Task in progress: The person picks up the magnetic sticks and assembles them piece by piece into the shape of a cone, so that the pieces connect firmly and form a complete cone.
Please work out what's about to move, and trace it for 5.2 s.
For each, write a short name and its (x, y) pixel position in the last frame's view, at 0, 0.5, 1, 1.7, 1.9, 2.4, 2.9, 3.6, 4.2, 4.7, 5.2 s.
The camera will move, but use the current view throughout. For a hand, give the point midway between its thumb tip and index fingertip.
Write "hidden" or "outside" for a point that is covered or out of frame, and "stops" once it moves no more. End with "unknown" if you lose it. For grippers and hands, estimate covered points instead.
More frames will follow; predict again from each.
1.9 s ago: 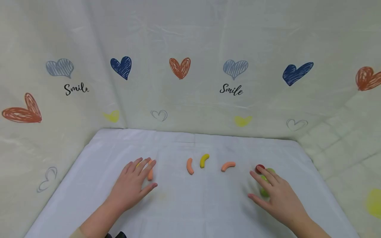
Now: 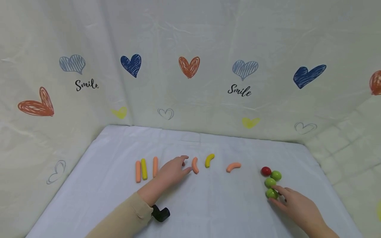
pink curved magnetic stick: (195, 165) (195, 165) (196, 162) (196, 163) (197, 164) (196, 166) (193, 167) (190, 170) (191, 176) stops
green magnetic ball: (271, 194) (271, 194) (272, 194) (272, 195) (273, 196) (270, 195) (262, 189) (241, 180) (217, 180) (207, 179) (204, 178)
left hand: (195, 164) (200, 161) (203, 163) (202, 164) (202, 165) (202, 166) (200, 167) (198, 170) (198, 176) stops
right hand: (277, 197) (274, 198) (276, 198) (277, 199) (277, 199) (275, 199) (266, 193) (244, 183) (220, 182) (211, 180) (207, 179)

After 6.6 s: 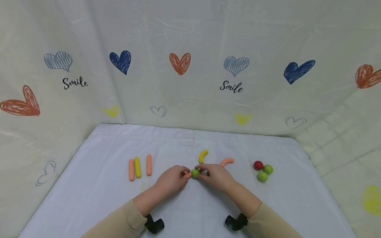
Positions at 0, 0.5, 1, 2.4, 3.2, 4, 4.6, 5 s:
pink curved magnetic stick: (227, 161) (227, 161) (227, 161) (226, 161) (224, 162) (219, 165) (208, 169) (206, 169)
right hand: (202, 173) (201, 173) (206, 171) (230, 163) (229, 164) (224, 167) (212, 171) (210, 171)

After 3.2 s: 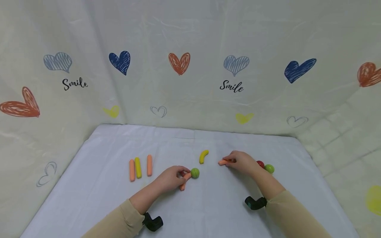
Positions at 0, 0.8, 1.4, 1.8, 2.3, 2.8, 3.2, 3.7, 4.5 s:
pink curved magnetic stick: (185, 180) (185, 180) (184, 180) (185, 180) (185, 179) (184, 180) (184, 182) (184, 184) (186, 190)
pink curved magnetic stick: (225, 162) (220, 165) (209, 169) (207, 169) (206, 170) stops
left hand: (193, 178) (193, 178) (193, 178) (194, 177) (194, 177) (194, 176) (196, 172) (203, 173) (202, 176)
right hand: (229, 164) (224, 167) (213, 172) (210, 171) (208, 172) (208, 174) (210, 174) (215, 178) (214, 176)

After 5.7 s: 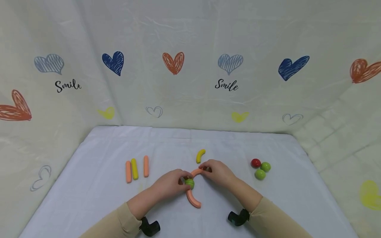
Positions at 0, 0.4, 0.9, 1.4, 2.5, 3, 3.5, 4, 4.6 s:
green magnetic ball: (266, 167) (266, 167) (266, 167) (266, 167) (266, 167) (265, 167) (266, 167) (260, 159) (236, 163)
left hand: (197, 184) (197, 175) (201, 173) stops
right hand: (205, 172) (207, 171) (221, 166) (247, 162) (271, 166) (270, 168) (271, 167) (265, 160) (241, 164)

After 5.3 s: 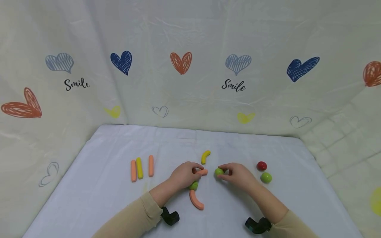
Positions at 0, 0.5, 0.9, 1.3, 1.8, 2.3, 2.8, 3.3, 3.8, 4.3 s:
green magnetic ball: (193, 186) (193, 186) (193, 186) (193, 186) (193, 187) (191, 191) stops
pink curved magnetic stick: (201, 173) (202, 173) (202, 173) (202, 173) (202, 174) (195, 176) (192, 177) stops
green magnetic ball: (219, 173) (213, 173) (212, 174) (212, 173) (211, 173) (205, 173) (201, 172) stops
left hand: (208, 173) (209, 173) (209, 174) (211, 174) (209, 174) (203, 175) (201, 176) stops
right hand: (223, 174) (217, 175) (216, 175) (216, 174) (218, 174) (212, 173) (208, 172) (213, 167) (214, 156) (211, 154)

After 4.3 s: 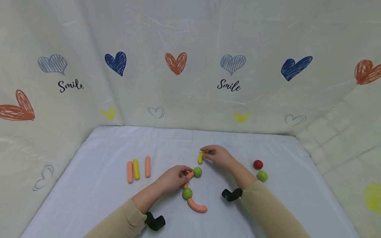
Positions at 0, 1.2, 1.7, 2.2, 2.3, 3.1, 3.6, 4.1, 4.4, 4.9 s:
yellow curved magnetic stick: (201, 156) (204, 160) (207, 164) (210, 171) stops
left hand: (196, 176) (197, 176) (197, 176) (197, 176) (197, 176) (197, 175) (197, 176) (198, 174) (202, 171) (207, 174)
right hand: (207, 154) (208, 161) (212, 166) (215, 173) (215, 173) (214, 172) (213, 174) (214, 174) (217, 177) (218, 178)

